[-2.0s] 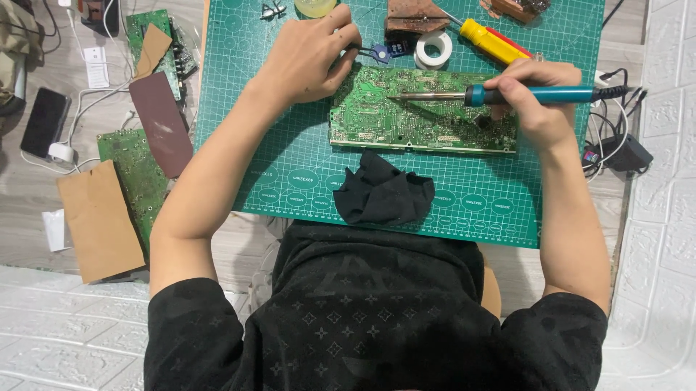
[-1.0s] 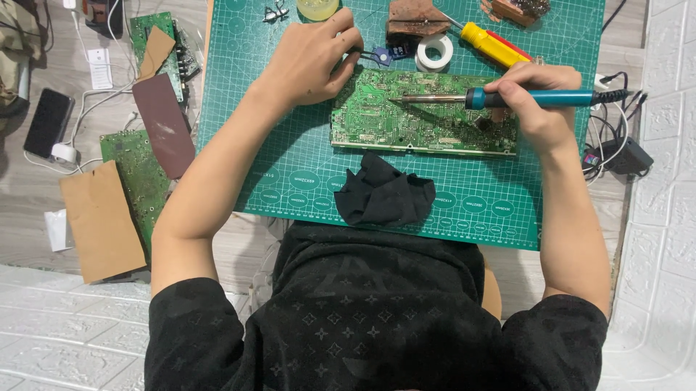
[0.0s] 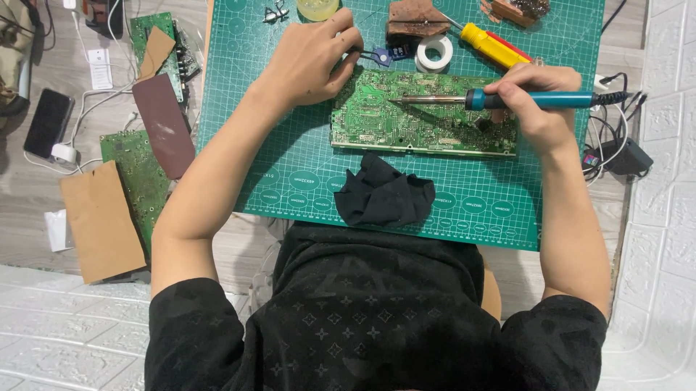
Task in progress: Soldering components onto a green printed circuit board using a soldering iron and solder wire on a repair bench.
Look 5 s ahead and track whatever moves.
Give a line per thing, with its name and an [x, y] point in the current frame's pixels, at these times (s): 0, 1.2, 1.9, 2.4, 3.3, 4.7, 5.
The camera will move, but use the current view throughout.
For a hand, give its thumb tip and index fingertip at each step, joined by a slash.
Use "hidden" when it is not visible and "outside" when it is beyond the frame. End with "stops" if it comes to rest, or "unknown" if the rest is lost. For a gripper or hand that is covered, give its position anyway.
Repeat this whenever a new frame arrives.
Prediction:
teal-handled soldering iron: [499, 100] [545, 69] [546, 67] [545, 65] [537, 69] [531, 75] [544, 69]
right hand: [497, 85]/[489, 92] [570, 36]/[542, 55] [565, 39]/[543, 56] [565, 40]/[546, 54] [530, 54]/[532, 51] [514, 78]/[537, 80] [526, 68]/[553, 73]

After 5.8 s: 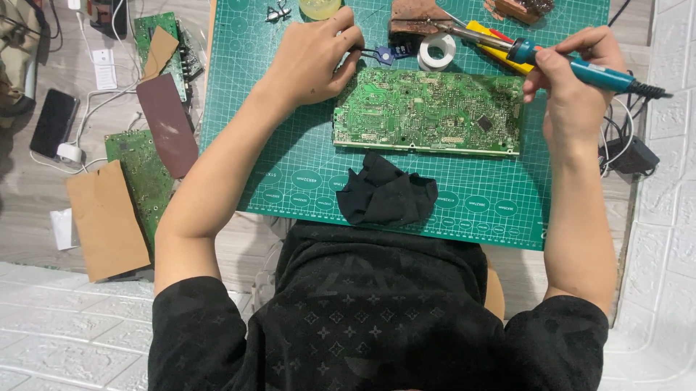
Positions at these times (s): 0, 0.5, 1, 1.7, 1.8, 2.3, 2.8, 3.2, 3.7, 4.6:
teal-handled soldering iron: [545, 59] [549, 56] [550, 52] stops
right hand: [540, 48]/[561, 53] [549, 41]/[568, 49] [565, 33]/[569, 43] [561, 35]/[563, 35] [562, 40]/[560, 35] [569, 34]/[558, 36] [567, 36]/[557, 35] [565, 37]/[556, 38] [569, 31]/[557, 45] [576, 24]/[548, 51]

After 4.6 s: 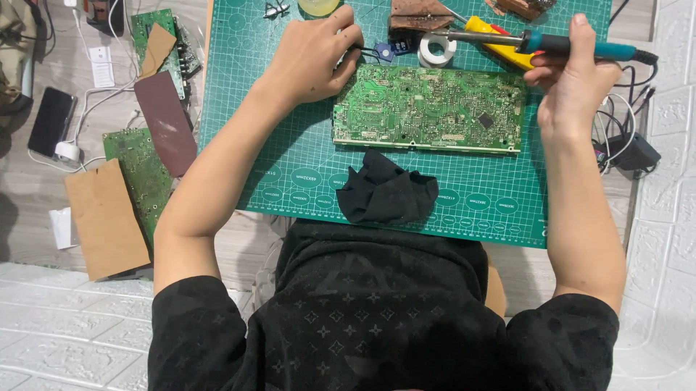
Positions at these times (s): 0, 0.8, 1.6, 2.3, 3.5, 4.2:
teal-handled soldering iron: [552, 43] [601, 9] [535, 67] [485, 102] [466, 115] [467, 119]
curved metal tweezers: [362, 50] [361, 47] [348, 36] [327, 39] [331, 37] [316, 42]
left hand: [358, 49]/[351, 43] [357, 50]/[350, 41] [349, 38]/[341, 33] [327, 43]/[316, 45] [330, 37]/[319, 35] [316, 41]/[297, 50]
right hand: [578, 20]/[549, 47] outside [545, 32]/[542, 52] [471, 105]/[475, 93] [457, 124]/[458, 107] [461, 131]/[462, 112]

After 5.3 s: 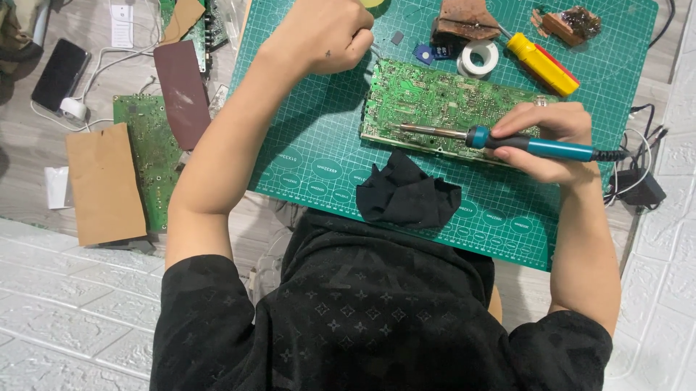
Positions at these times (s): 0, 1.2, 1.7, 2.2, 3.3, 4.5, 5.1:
teal-handled soldering iron: [501, 141] [500, 140] [582, 97] [568, 102] [614, 93] [601, 84] [600, 86]
curved metal tweezers: hidden [371, 48] [382, 40] [388, 31] [397, 37] [399, 53] [399, 52]
left hand: [361, 33]/[337, 43] [361, 34]/[339, 45] [368, 33]/[362, 36] [376, 25]/[374, 23] [391, 31]/[383, 30] [391, 48]/[388, 41] [391, 46]/[391, 41]
right hand: [493, 152]/[496, 135] [495, 149]/[494, 133] [617, 58]/[602, 72] [586, 63]/[569, 90] [648, 57]/[620, 88] [633, 52]/[607, 79] [629, 55]/[600, 82]

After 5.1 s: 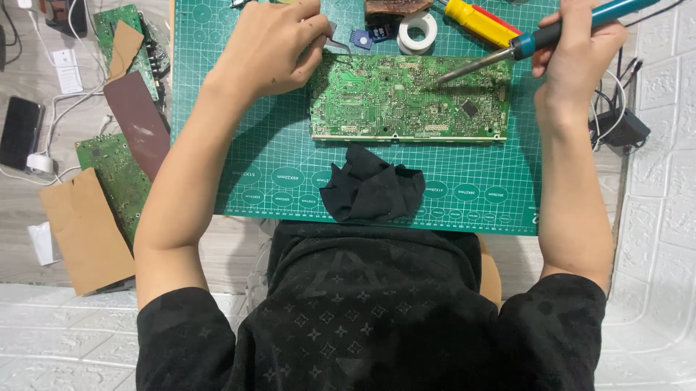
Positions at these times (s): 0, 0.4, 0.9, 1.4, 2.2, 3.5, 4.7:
teal-handled soldering iron: [545, 36] [544, 36] [543, 36] [555, 35] [538, 38] [562, 37] [601, 29]
curved metal tweezers: [332, 43] [345, 52] [345, 48] [348, 49] [346, 55] [341, 46] [294, 107]
long green circuit board with orange reverse: [410, 99] [410, 99] [410, 99] [410, 99] [410, 99] [410, 100] [404, 149]
left hand: [321, 39]/[321, 34] [337, 48]/[334, 42] [335, 46]/[332, 39] [338, 49]/[336, 41] [345, 56]/[345, 46] [338, 53]/[346, 48] [319, 139]/[316, 128]
right hand: outside/[545, 32] outside/[546, 34] outside/[546, 33] outside/[559, 28] outside/[537, 33] [598, 1]/[590, 23] [652, 7]/[631, 24]

